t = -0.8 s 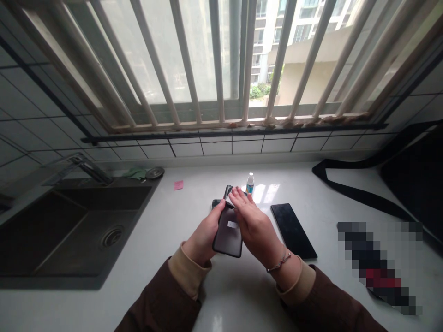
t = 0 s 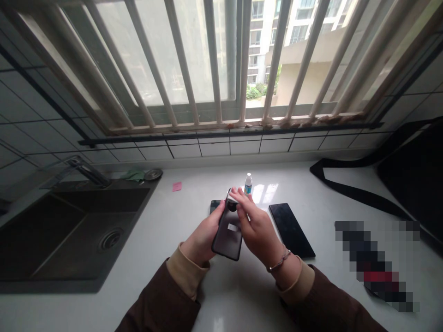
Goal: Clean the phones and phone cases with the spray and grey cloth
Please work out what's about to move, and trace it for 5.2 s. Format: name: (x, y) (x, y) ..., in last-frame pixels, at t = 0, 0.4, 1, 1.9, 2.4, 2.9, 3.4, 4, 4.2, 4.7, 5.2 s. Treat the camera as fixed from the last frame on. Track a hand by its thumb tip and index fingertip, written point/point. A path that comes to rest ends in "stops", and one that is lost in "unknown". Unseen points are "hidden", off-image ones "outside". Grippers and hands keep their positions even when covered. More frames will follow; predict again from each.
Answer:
translucent black phone case: (230, 225) (215, 209) (228, 222) (211, 207) (206, 204) (230, 217) (249, 225) (248, 222) stops
grey cleaning cloth: (233, 197) (207, 234) (250, 189) (235, 215) (213, 237) (237, 210) (244, 208) (244, 210) (245, 210) (279, 191) (276, 197)
left hand: (225, 200)/(241, 201) (206, 195)/(226, 198) (221, 199)/(242, 203) (202, 193)/(221, 190) (193, 194)/(213, 191) (232, 204)/(227, 194) (240, 217)/(239, 214) (249, 250)/(246, 243) (247, 248)/(246, 245) (280, 273)/(267, 250) (292, 262)/(283, 247)
right hand: (240, 206)/(231, 193) (220, 241)/(201, 236) (253, 195)/(246, 186) (249, 212)/(234, 203) (223, 244)/(208, 238) (243, 200)/(234, 201) (249, 201)/(246, 205) (250, 204)/(247, 208) (250, 203)/(248, 208) (285, 188)/(281, 191) (280, 195)/(278, 199)

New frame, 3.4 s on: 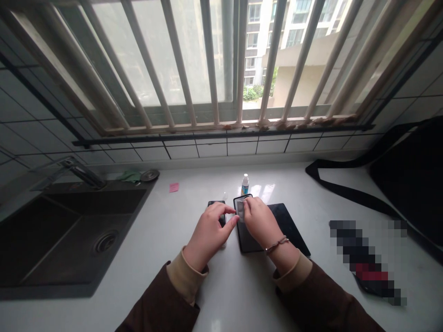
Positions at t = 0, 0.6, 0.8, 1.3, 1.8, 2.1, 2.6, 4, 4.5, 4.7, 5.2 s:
translucent black phone case: (246, 226) (246, 222) (247, 222) (251, 237) stops
grey cleaning cloth: (241, 208) (241, 211) (242, 211) (276, 192) (273, 197) (275, 191) (277, 187) (231, 221) (256, 196) (272, 180) (238, 205)
black smartphone with barcode sticker: (289, 228) (289, 228) (289, 228) (289, 228) (289, 234) (290, 233) (285, 224) (233, 208) (235, 208) (251, 218) (241, 218)
left hand: (237, 218)/(236, 215) (246, 251)/(243, 243) (244, 249)/(243, 246) (276, 272)/(264, 250) (289, 261)/(280, 247) (289, 262)/(285, 253) (283, 232)/(282, 223) (221, 197)/(246, 195) (221, 194)/(240, 190) (235, 197)/(262, 202) (229, 200)/(244, 197)
right hand: (246, 202)/(243, 205) (247, 205)/(244, 209) (247, 204)/(245, 209) (281, 189)/(277, 192) (277, 195)/(275, 200) (280, 190)/(277, 193) (281, 182)/(274, 192) (240, 225)/(226, 223) (268, 189)/(254, 191) (276, 184)/(269, 180) (248, 209)/(235, 206)

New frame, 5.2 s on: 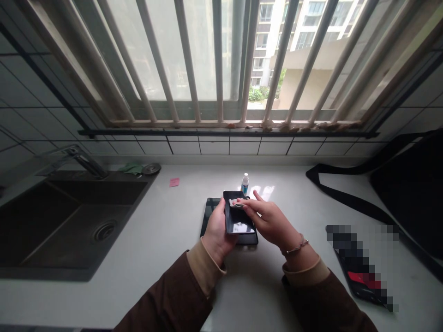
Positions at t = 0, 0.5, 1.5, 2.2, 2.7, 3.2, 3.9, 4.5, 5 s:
grey cleaning cloth: (236, 203) (248, 227) (234, 208) (263, 196) (250, 190) (256, 187) (239, 198) (238, 209) (262, 190)
black smartphone with barcode sticker: (238, 213) (229, 206) (231, 207) (231, 207) (247, 232) (245, 224) (229, 205) (214, 199) (239, 208)
left hand: (227, 198)/(243, 195) (218, 194)/(238, 191) (219, 196)/(233, 194) (226, 191)/(233, 199) (247, 205)/(256, 215) (244, 202)/(253, 210) (217, 194)/(232, 189) (198, 192)/(216, 182) (232, 192)/(247, 192)
right hand: (245, 208)/(233, 204) (251, 213)/(241, 225) (244, 210)/(232, 209) (269, 189)/(267, 199) (261, 188)/(255, 198) (267, 187)/(255, 189) (246, 199)/(235, 194) (248, 204)/(234, 212) (272, 183)/(269, 190)

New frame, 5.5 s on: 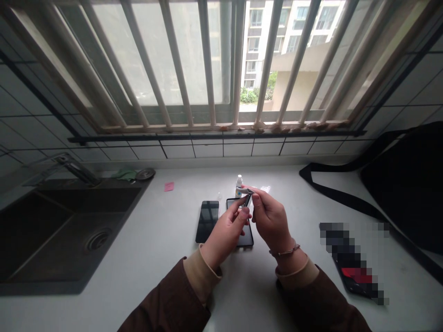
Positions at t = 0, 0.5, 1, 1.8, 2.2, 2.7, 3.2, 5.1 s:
grey cleaning cloth: (246, 192) (247, 192) (246, 192) (228, 203) (214, 232) (215, 227) (239, 201) (240, 209)
black smartphone with barcode sticker: (242, 207) (244, 207) (243, 206) (229, 228) (214, 209) (212, 210) (214, 206) hidden
left hand: (247, 208)/(249, 197) (246, 207)/(250, 198) (246, 207)/(248, 198) (235, 201)/(241, 205) (204, 193)/(223, 206) (198, 198)/(216, 200) (198, 194)/(217, 189) unknown
right hand: (253, 196)/(244, 188) (253, 197)/(244, 187) (253, 195)/(245, 187) (235, 213)/(224, 211) (223, 239)/(216, 247) (225, 236)/(220, 240) (249, 204)/(241, 205) (246, 196)/(236, 200)

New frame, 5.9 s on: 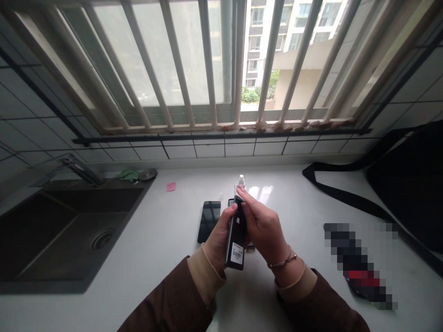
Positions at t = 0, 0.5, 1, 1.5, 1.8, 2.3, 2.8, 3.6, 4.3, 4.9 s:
grey cleaning cloth: (237, 192) (218, 217) (225, 232) (240, 192) (220, 209) (223, 238) (214, 214) (245, 196) (232, 207) (219, 217)
black smartphone with barcode sticker: (236, 234) (220, 214) (210, 211) (229, 227) (215, 216) (204, 210) (208, 208) (226, 203) (239, 232) (229, 226)
left hand: (237, 205)/(246, 204) (211, 191)/(232, 189) (201, 190)/(221, 186) (228, 201)/(243, 198) (207, 192)/(232, 188) (193, 190)/(216, 182) (196, 190)/(212, 188) (197, 192)/(218, 183) (230, 197)/(246, 191) (217, 195)/(236, 196)
right hand: (245, 207)/(237, 190) (229, 229)/(213, 217) (238, 221)/(224, 217) (246, 206)/(237, 189) (232, 222)/(216, 210) (232, 225)/(221, 227) (227, 225)/(213, 207) (249, 196)/(241, 195) (243, 207)/(233, 191) (231, 228)/(210, 219)

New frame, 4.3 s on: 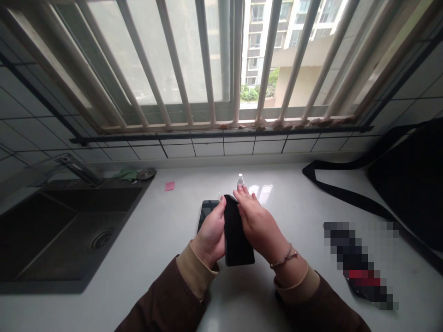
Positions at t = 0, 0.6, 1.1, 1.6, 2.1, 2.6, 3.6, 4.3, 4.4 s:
grey cleaning cloth: (231, 206) (218, 217) (254, 193) (226, 204) (218, 233) (260, 188) (249, 196) (220, 237) (226, 245)
black smartphone with barcode sticker: (237, 231) (228, 225) (228, 222) (234, 242) (225, 224) (228, 227) (222, 222) (217, 217) (218, 216)
left hand: (228, 196)/(245, 190) (216, 195)/(235, 195) (211, 194)/(233, 194) (230, 198)/(248, 198) (212, 193)/(234, 200) (215, 193)/(239, 199) (210, 191)/(232, 195) (201, 196)/(222, 194) (201, 196)/(222, 195)
right hand: (242, 207)/(232, 190) (230, 228)/(208, 219) (260, 191)/(248, 186) (236, 213)/(220, 200) (229, 238)/(212, 240) (266, 190)/(255, 182) (258, 193)/(245, 189) (233, 234)/(218, 240) (235, 238)/(221, 247)

